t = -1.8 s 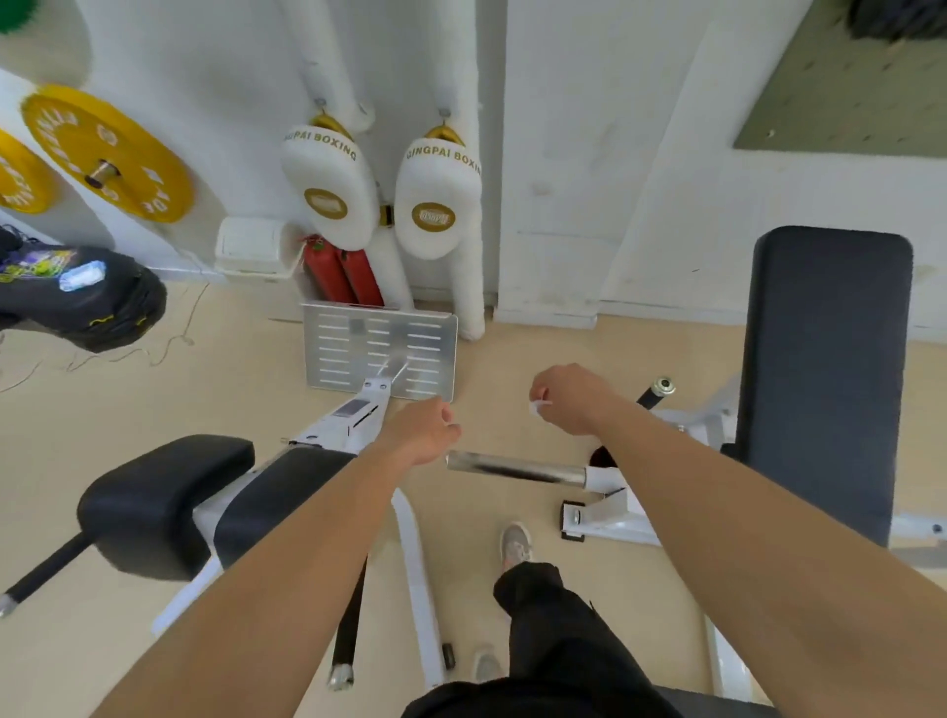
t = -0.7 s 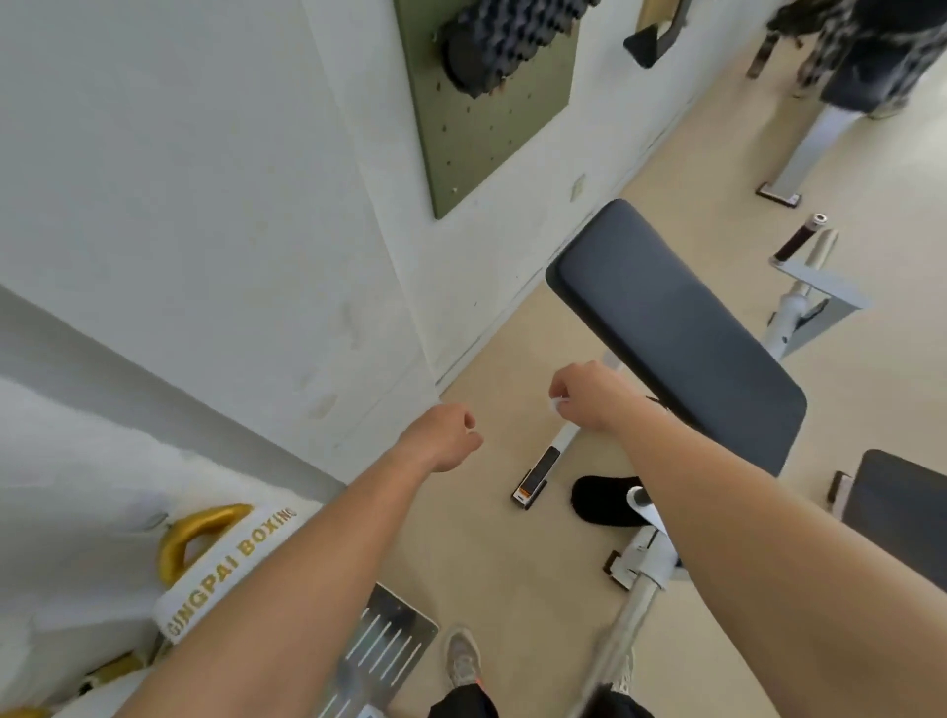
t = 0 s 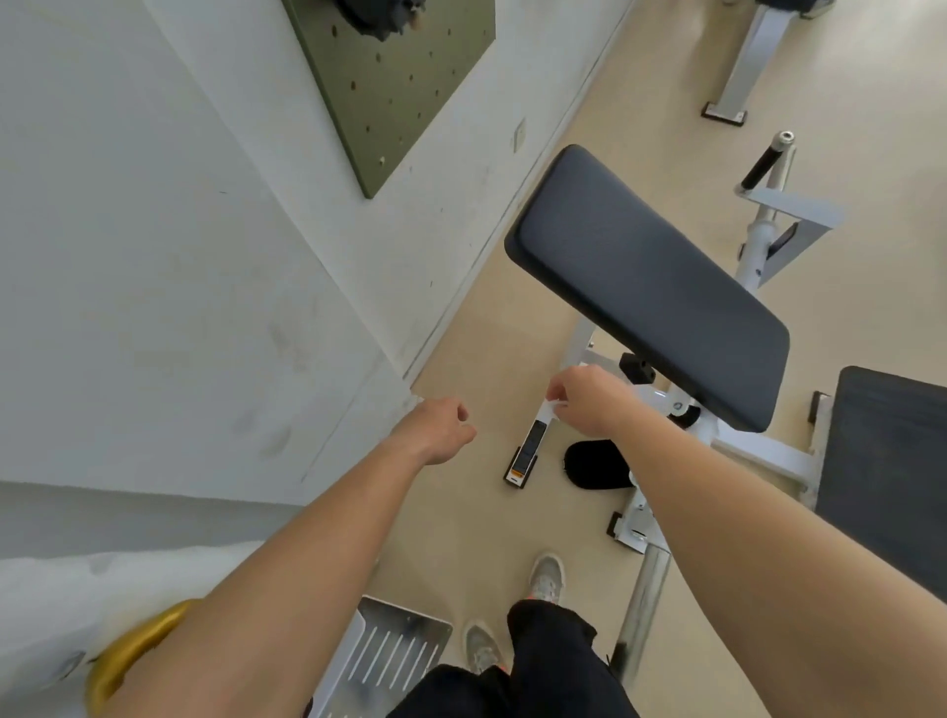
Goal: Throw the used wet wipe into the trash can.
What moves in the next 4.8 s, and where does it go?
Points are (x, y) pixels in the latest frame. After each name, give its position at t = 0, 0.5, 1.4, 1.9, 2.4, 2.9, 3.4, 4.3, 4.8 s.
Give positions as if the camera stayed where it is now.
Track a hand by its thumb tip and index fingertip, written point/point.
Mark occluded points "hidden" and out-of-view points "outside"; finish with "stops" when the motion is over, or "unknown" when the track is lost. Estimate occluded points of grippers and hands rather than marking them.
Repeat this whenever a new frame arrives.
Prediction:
white wet wipe: (555, 406) (541, 429) (548, 403) (543, 412) (543, 413) (548, 405) (546, 409) (552, 397) (528, 445)
left hand: (472, 427)/(463, 417) (492, 423)/(486, 419) (524, 410)/(525, 404) (534, 418)/(542, 407) (540, 417)/(534, 413) (550, 400)/(546, 399) (547, 406)/(543, 404) (552, 394)/(546, 396) (528, 446)/(522, 448)
right hand: (558, 403)/(548, 400) (544, 424)/(541, 424) (551, 404)/(548, 399) (545, 429)/(545, 413) (543, 435)/(546, 420) (551, 404)/(553, 404) (548, 409)/(550, 410) (554, 396)/(558, 397) (528, 447)/(532, 448)

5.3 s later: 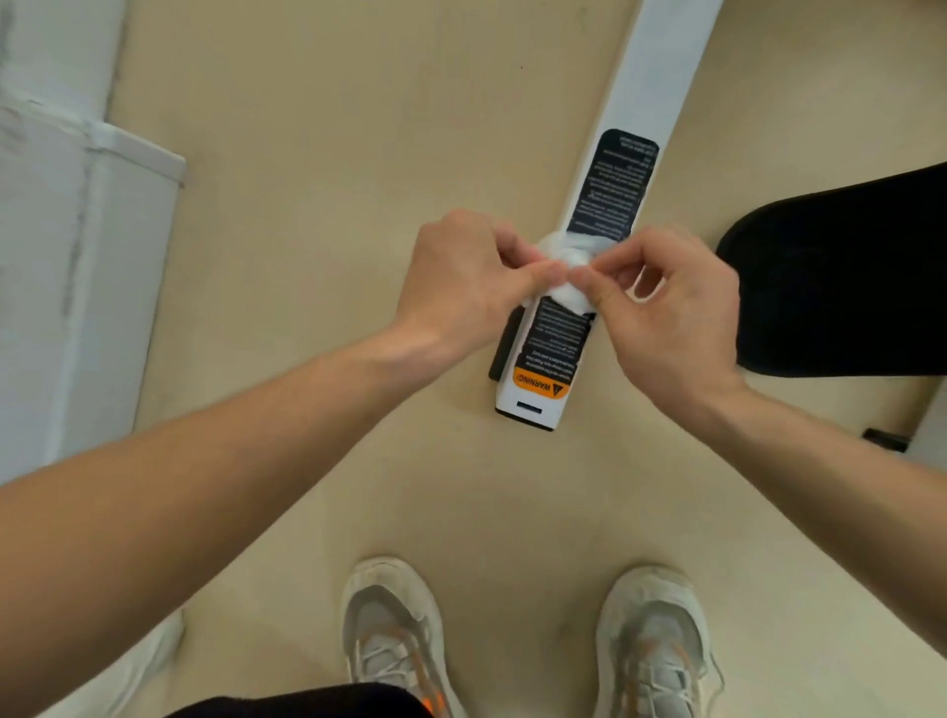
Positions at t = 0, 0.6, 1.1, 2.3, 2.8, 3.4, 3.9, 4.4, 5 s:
white wet wipe: (571, 269) (533, 337) (537, 330) (560, 344) (588, 289) (621, 202) outside outside outside
left hand: (579, 263)/(549, 274) (528, 353)/(525, 352) (524, 357)/(523, 309) (556, 353)/(545, 347) (577, 307)/(571, 298) (614, 205)/(601, 203) outside outside outside
right hand: (578, 265)/(601, 280) (538, 340)/(558, 343) (565, 362)/(550, 291) (571, 361)/(580, 355) (605, 305)/(613, 295) (630, 205)/(640, 210) outside outside outside

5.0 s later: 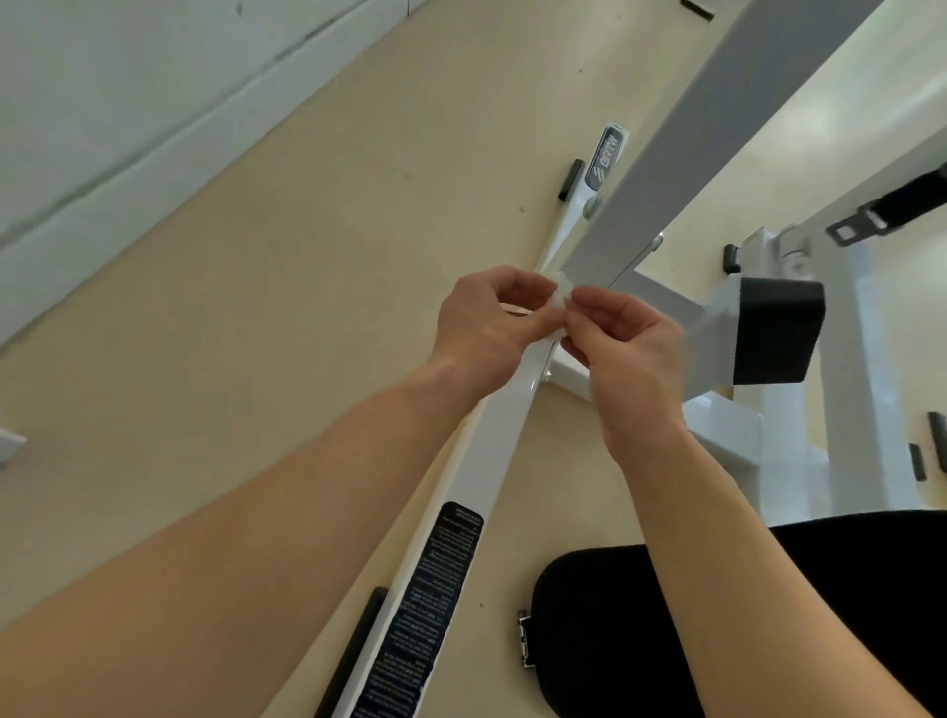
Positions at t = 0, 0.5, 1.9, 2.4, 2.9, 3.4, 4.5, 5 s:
white wet wipe: (561, 296) (600, 195) (642, 124) (543, 311) (609, 287) (571, 342) (619, 301) (613, 308)
left hand: (564, 307)/(550, 295) (609, 204)/(605, 184) (634, 160)/(640, 142) (546, 325)/(544, 316) (600, 279)/(599, 275) (572, 359)/(573, 355) (513, 340)/(529, 344) (492, 353)/(507, 356)
right hand: (572, 315)/(575, 296) (668, 291)/(658, 262) (654, 307)/(642, 282) (598, 355)/(588, 332) (615, 292)/(617, 289) (575, 349)/(567, 337) (613, 304)/(614, 305) (612, 303)/(615, 316)

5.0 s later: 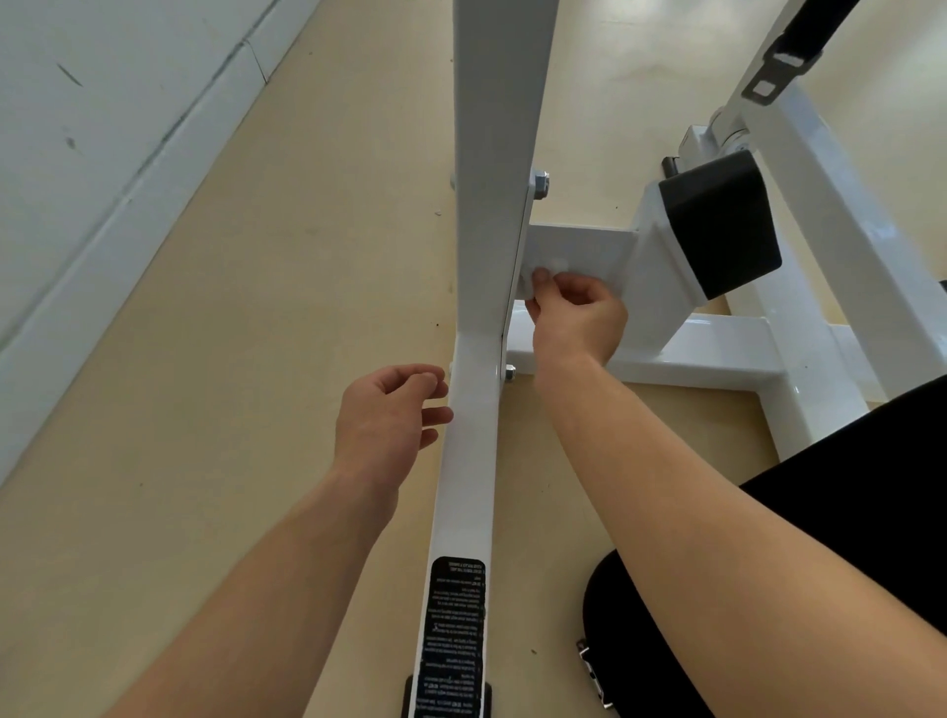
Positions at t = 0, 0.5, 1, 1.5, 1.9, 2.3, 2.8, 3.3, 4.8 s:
white wet wipe: (542, 275) (545, 274) (525, 294) (561, 293) (585, 319) (608, 250) (596, 285) (588, 289) (651, 267)
left hand: (425, 379)/(443, 375) (419, 373)/(437, 367) (421, 378)/(436, 373) (421, 387)/(437, 382) (587, 326)/(576, 300) (607, 240)/(601, 247) (598, 279)/(597, 291) (583, 280)/(582, 290) (573, 350)/(599, 334)
right hand: (538, 271)/(547, 283) (536, 274)/(548, 283) (526, 287)/(532, 293) (571, 287)/(572, 293) (590, 332)/(594, 323) (640, 360)/(632, 347) (637, 376)/(628, 364) (648, 381)/(636, 369) (674, 271)/(676, 260)

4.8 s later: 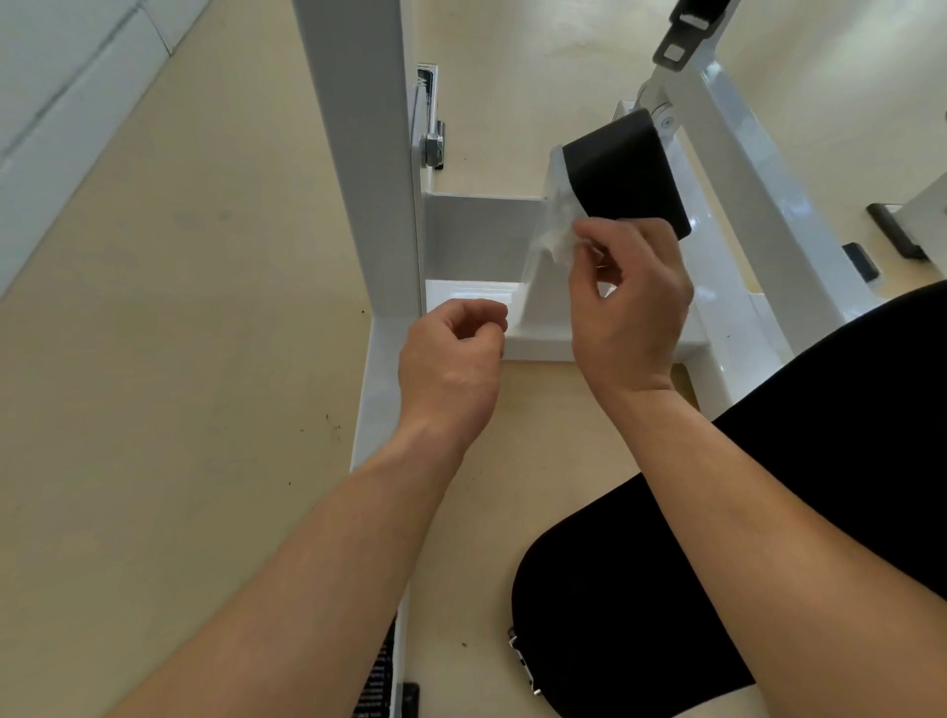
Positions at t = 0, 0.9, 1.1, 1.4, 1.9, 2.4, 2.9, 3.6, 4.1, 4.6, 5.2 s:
white wet wipe: (559, 237) (544, 318) (540, 272) (545, 312) (577, 287) (551, 299) (535, 341) (535, 333) (471, 346) (445, 372) (259, 473)
left hand: (486, 329)/(511, 310) (459, 367)/(478, 357) (465, 354)/(486, 344) (478, 359)/(499, 349) (488, 352)/(510, 344) (456, 362)/(478, 354) (419, 355)/(441, 348) (409, 381)/(430, 374) (402, 385)/(421, 375) (444, 363)/(442, 355) (166, 508)/(176, 493)
right hand: (581, 240)/(583, 228) (555, 316)/(558, 324) (564, 262)/(570, 263) (570, 305)/(573, 311) (603, 282)/(601, 283) (578, 288)/(579, 295) (552, 351)/(550, 340) (570, 365)/(552, 345) (491, 353)/(477, 341) (465, 385)/(446, 353) (281, 454)/(243, 453)

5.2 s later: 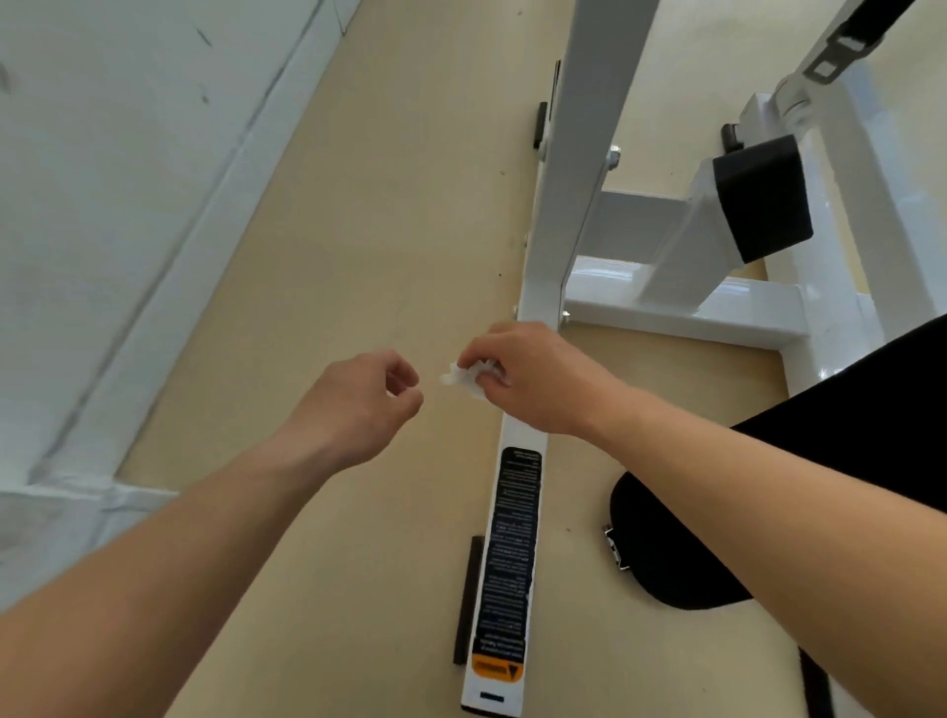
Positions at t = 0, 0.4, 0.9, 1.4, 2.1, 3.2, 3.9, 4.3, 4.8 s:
white wet wipe: (469, 376) (380, 375) (256, 577) hidden hidden hidden hidden hidden hidden
left hand: (415, 388)/(417, 381) (250, 474)/(249, 457) outside unknown
right hand: (486, 365)/(457, 362) (403, 364)/(384, 368) (284, 534)/(270, 516) unknown

